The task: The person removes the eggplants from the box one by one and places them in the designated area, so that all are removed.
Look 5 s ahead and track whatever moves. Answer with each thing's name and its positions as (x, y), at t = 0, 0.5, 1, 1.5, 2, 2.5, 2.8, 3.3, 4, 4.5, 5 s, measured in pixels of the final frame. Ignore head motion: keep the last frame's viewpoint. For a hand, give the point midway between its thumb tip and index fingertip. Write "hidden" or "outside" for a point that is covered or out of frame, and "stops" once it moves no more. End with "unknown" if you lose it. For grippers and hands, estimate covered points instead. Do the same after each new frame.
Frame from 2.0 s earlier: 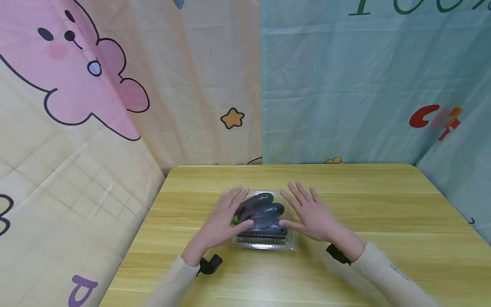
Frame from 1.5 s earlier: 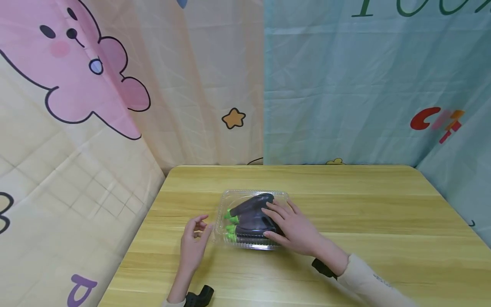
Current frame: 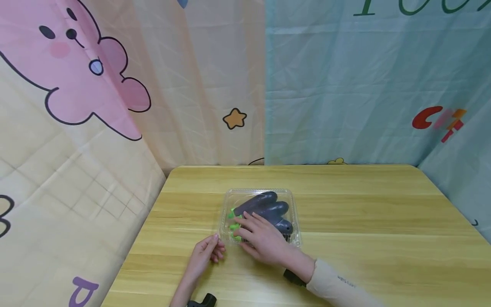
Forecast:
right hand: (235, 242) (234, 248) (232, 247) (231, 242) (232, 240) (231, 238) (231, 238) (230, 241) (221, 244) (222, 244) (223, 240)

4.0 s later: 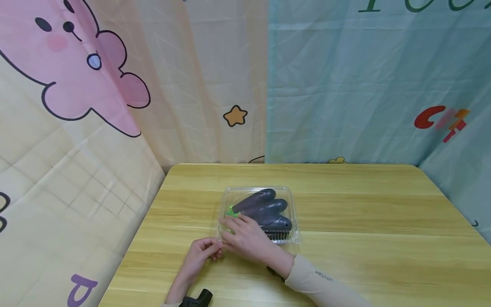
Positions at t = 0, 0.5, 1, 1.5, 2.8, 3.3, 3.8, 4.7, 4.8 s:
right hand: (220, 243) (221, 243) (222, 239) (223, 238) (223, 240) (227, 242) (250, 246) (278, 247) (279, 247)

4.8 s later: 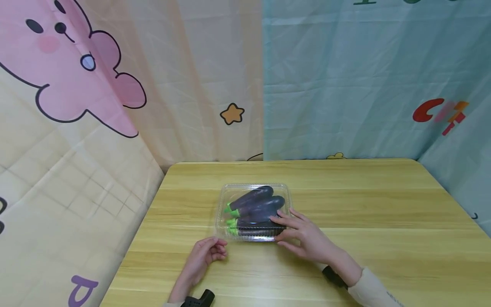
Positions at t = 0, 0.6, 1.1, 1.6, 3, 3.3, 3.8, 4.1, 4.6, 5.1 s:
left hand: (220, 244) (249, 244) (262, 244) stops
right hand: (277, 244) (283, 245) (286, 243) (287, 243) (284, 240) (283, 240) (284, 239) (284, 238) (285, 236) (282, 234)

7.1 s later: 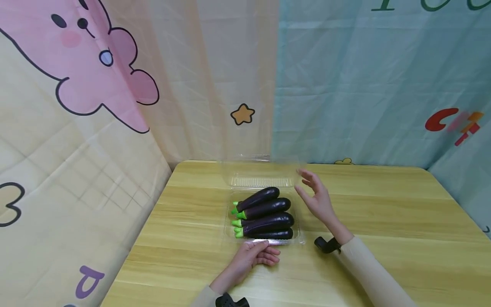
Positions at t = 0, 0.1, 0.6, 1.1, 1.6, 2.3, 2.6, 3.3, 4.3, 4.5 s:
left hand: (272, 248) (272, 248) (272, 249) (272, 249) (271, 248) (262, 268) (233, 258) (217, 229) (221, 232) (220, 233)

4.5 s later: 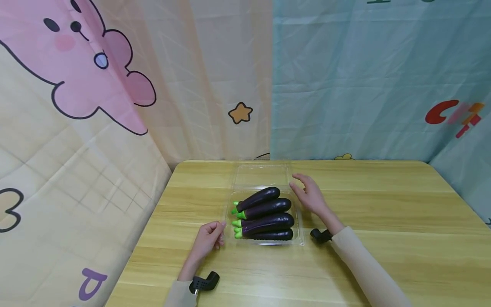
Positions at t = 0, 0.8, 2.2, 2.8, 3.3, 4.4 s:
dark purple eggplant with green stem: (266, 223) (266, 223) (264, 222) (262, 216) (264, 205) (297, 189)
right hand: (290, 180) (265, 220) (266, 224) (265, 219) (264, 211) (294, 190)

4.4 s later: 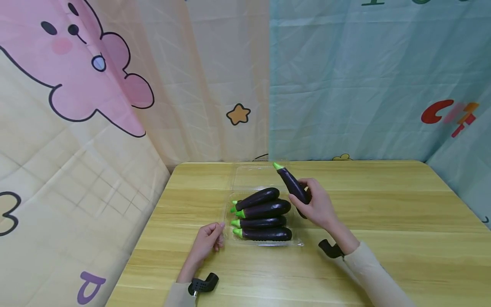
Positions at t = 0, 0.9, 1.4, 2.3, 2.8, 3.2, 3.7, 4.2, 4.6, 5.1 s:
dark purple eggplant with green stem: (295, 189) (312, 195) (314, 200) (312, 203) (310, 205) (308, 206) (306, 211) stops
right hand: (292, 191) (310, 192) (311, 196) (311, 201) (311, 197) (310, 196) (311, 194) (298, 189) (281, 197) (270, 208)

